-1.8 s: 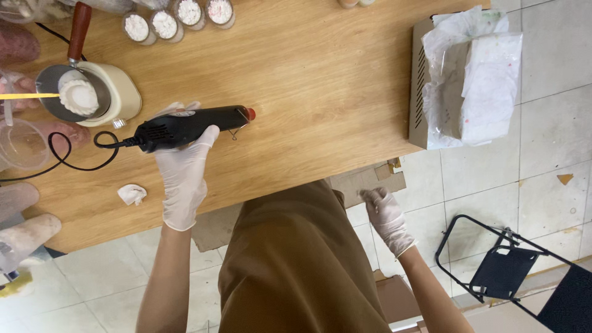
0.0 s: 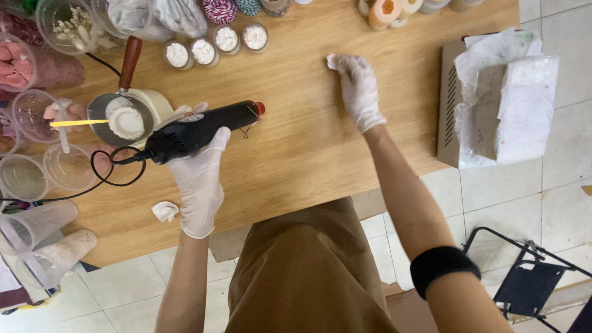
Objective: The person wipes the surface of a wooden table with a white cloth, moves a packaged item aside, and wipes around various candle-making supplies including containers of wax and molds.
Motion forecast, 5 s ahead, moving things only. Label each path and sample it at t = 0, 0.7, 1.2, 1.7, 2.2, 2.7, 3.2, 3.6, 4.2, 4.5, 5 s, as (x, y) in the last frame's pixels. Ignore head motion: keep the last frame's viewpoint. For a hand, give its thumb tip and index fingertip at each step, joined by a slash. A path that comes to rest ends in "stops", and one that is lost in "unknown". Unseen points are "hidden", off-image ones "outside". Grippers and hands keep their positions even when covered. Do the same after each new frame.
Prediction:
black heat gun with red nozzle: (202, 130) (208, 103) (204, 111) (205, 117) (203, 125) (208, 130) (195, 139) (188, 152) (194, 166) (195, 172) (217, 178)
small crumpled white wiping cloth: (333, 62) (344, 169) (333, 97) (351, 114) (360, 165) (351, 86) (386, 197) (306, 133) (278, 139) (350, 189) hidden
left hand: (227, 136)/(186, 111) (230, 105)/(198, 84) (229, 111)/(191, 89) (229, 117)/(192, 96) (231, 124)/(188, 103) (234, 131)/(193, 109) (224, 137)/(183, 120) (218, 153)/(174, 136) (224, 165)/(183, 150) (222, 169)/(187, 156) (242, 174)/(205, 162)
right hand: (340, 69)/(337, 61) (348, 172)/(337, 166) (348, 103)/(334, 98) (369, 123)/(352, 119) (367, 166)/(359, 166) (354, 86)/(350, 85) (387, 201)/(381, 203) (313, 132)/(304, 131) (279, 137)/(273, 136) (356, 192)/(349, 193) (516, 154)/(586, 142)

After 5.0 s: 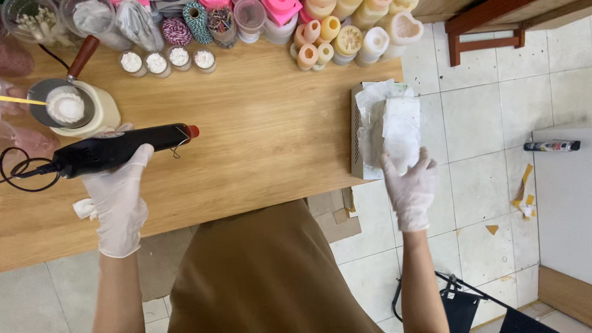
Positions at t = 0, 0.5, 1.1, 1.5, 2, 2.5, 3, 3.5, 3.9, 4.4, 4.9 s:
black heat gun with red nozzle: (122, 150) (127, 156) (127, 163) (142, 162) (142, 168) (133, 167) (109, 163) (107, 149) (7, 176) outside (27, 189)
small crumpled white wiping cloth: hidden hidden hidden (383, 193) (365, 188) (365, 187) (365, 186) (380, 248) (317, 213) (276, 167) (290, 173)
vented box topped with white tissue pack: (387, 130) (387, 130) (387, 130) (387, 130) (387, 130) (391, 126) (389, 124) (377, 174) (262, 176) (216, 167) (233, 160)
left hand: (148, 151)/(111, 134) (152, 159)/(113, 140) (153, 164)/(113, 147) (167, 165)/(132, 146) (166, 172)/(132, 153) (154, 170)/(123, 153) (136, 165)/(105, 150) (130, 150)/(100, 135) (42, 178)/outside outside (48, 195)/(16, 169)
right hand: (383, 158)/(426, 151) (371, 140)/(423, 130) (448, 124)/(465, 132) (406, 178)/(387, 175) (409, 167)/(375, 168) (395, 165)/(381, 166) (396, 164)/(381, 173) (398, 224)/(387, 222) (309, 193)/(307, 183) (259, 156)/(259, 151) (272, 153)/(274, 154)

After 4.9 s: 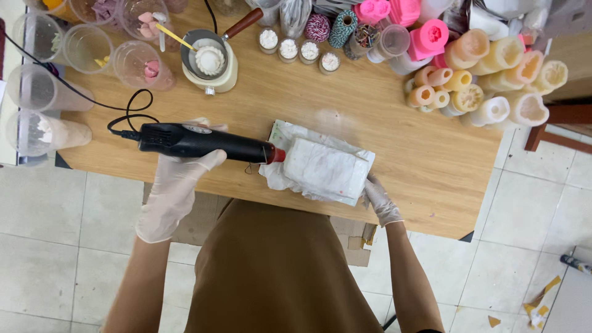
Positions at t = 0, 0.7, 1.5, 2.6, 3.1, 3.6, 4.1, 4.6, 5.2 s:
black heat gun with red nozzle: (207, 145) (273, 106) (284, 99) (267, 65) (251, 62) (254, 61) (255, 66) (264, 73) (298, 90)
small crumpled white wiping cloth: (366, 198) (402, 196) (385, 203) (335, 81) (327, 101) (307, 90) (391, 162) (336, 109) (341, 128)
left hand: (220, 156)/(205, 125) (286, 116)/(280, 100) (297, 110)/(285, 92) (282, 73)/(263, 51) (268, 70)/(249, 48) (272, 71)/(253, 46) (272, 78)/(256, 51) (283, 86)/(267, 58) (314, 102)/(299, 77)
right hand: (360, 174)/(356, 173) (408, 177)/(404, 172) (387, 202)/(390, 193) (335, 89)/(333, 84) (335, 103)/(323, 102) (312, 94)/(305, 89) (395, 158)/(390, 160) (338, 110)/(334, 111) (346, 128)/(338, 121)

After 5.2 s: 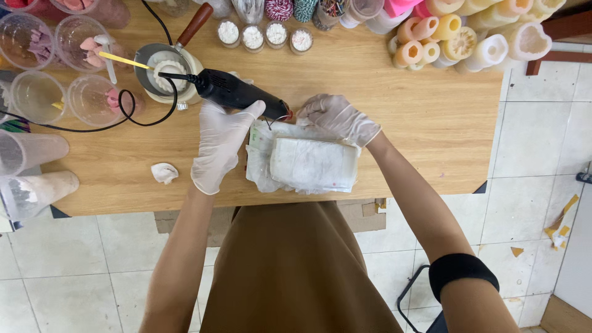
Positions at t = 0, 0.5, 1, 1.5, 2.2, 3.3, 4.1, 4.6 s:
black heat gun with red nozzle: (240, 94) (214, 90) (192, 147) (138, 168) (201, 141) (196, 156) (196, 163) (179, 165)
small crumpled white wiping cloth: (303, 120) (306, 105) (85, 16) (212, 94) (345, 177) (290, 159) (282, 138) (264, 152)
left hand: (261, 105)/(239, 79) (235, 104)/(210, 73) (213, 152)/(184, 130) (159, 170)/(124, 153) (222, 151)/(203, 118) (219, 166)/(185, 132) (220, 172)/(189, 139) (203, 171)/(168, 144)
right hand: (309, 119)/(299, 113) (306, 107)/(300, 101) (62, 8)/(66, 8) outside (334, 184)/(343, 169) (292, 162)/(291, 156) (285, 145)/(281, 134) (272, 157)/(269, 149)

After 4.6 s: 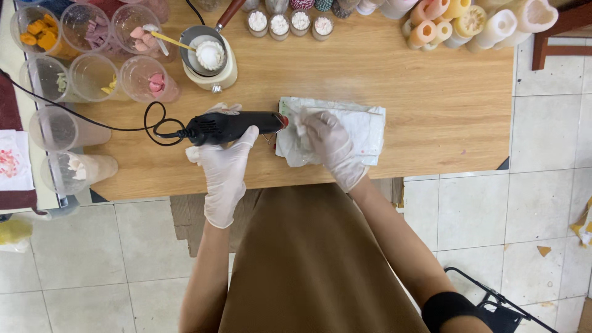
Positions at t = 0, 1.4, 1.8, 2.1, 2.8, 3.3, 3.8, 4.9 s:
black heat gun with red nozzle: (234, 127) (241, 128) (240, 130) (237, 138) (276, 182) (294, 194) (282, 194) (289, 195)
small crumpled white wiping cloth: (302, 125) (298, 144) (296, 136) (326, 178) (333, 183) (311, 193) (317, 167) (372, 118)
left hand: (255, 131)/(226, 107) (263, 136)/(232, 108) (262, 137)/(230, 110) (257, 143)/(229, 116) (289, 190)/(271, 165) (305, 206)/(292, 183) (293, 200)/(290, 187) (300, 210)/(292, 184)
right hand: (309, 129)/(306, 121) (305, 151)/(304, 140) (303, 141)/(302, 131) (336, 184)/(330, 176) (340, 192)/(337, 184) (320, 201)/(314, 191) (303, 180)/(306, 168) (376, 128)/(376, 118)

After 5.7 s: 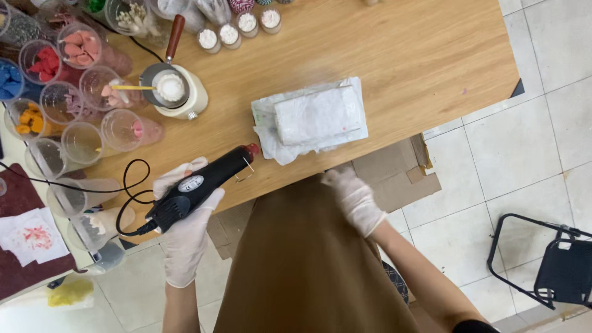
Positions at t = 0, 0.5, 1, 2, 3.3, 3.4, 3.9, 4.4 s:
black heat gun with red nozzle: (200, 186) (153, 203) (107, 202) (116, 176) (242, 68) (244, 58) outside outside
small crumpled white wiping cloth: (329, 177) (317, 147) (209, 170) (279, 178) (372, 96) (374, 95) (320, 121) (446, 148)
vented box topped with white tissue pack: (311, 118) (311, 118) (311, 118) (311, 118) (319, 124) (321, 124) (272, 147) (277, 135)
left hand: (226, 193)/(192, 174) (181, 211)/(139, 196) (140, 209)/(85, 196) (140, 177)/(94, 152) (268, 71)/(231, 45) (270, 61)/(234, 34) outside outside
right hand: (328, 184)/(328, 176) (319, 172)/(314, 159) (217, 189)/(211, 173) (286, 185)/(279, 179) (369, 75)/(364, 93) (370, 75)/(365, 95) (315, 99)/(315, 112) (432, 165)/(449, 133)

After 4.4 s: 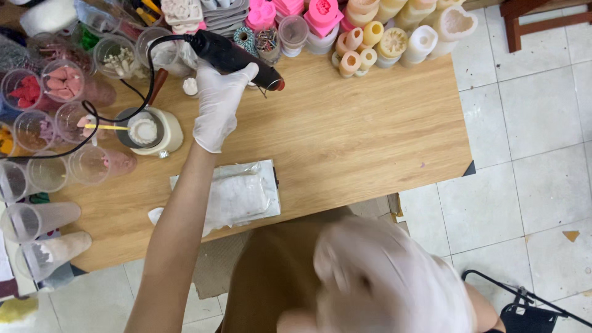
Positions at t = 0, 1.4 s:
black heat gun with red nozzle: (237, 60) (283, 102)
small crumpled white wiping cloth: (335, 268) (489, 220)
left hand: (255, 67)/(237, 50) (294, 106)/(281, 89)
right hand: (322, 283)/(339, 255) (520, 199)/(493, 199)

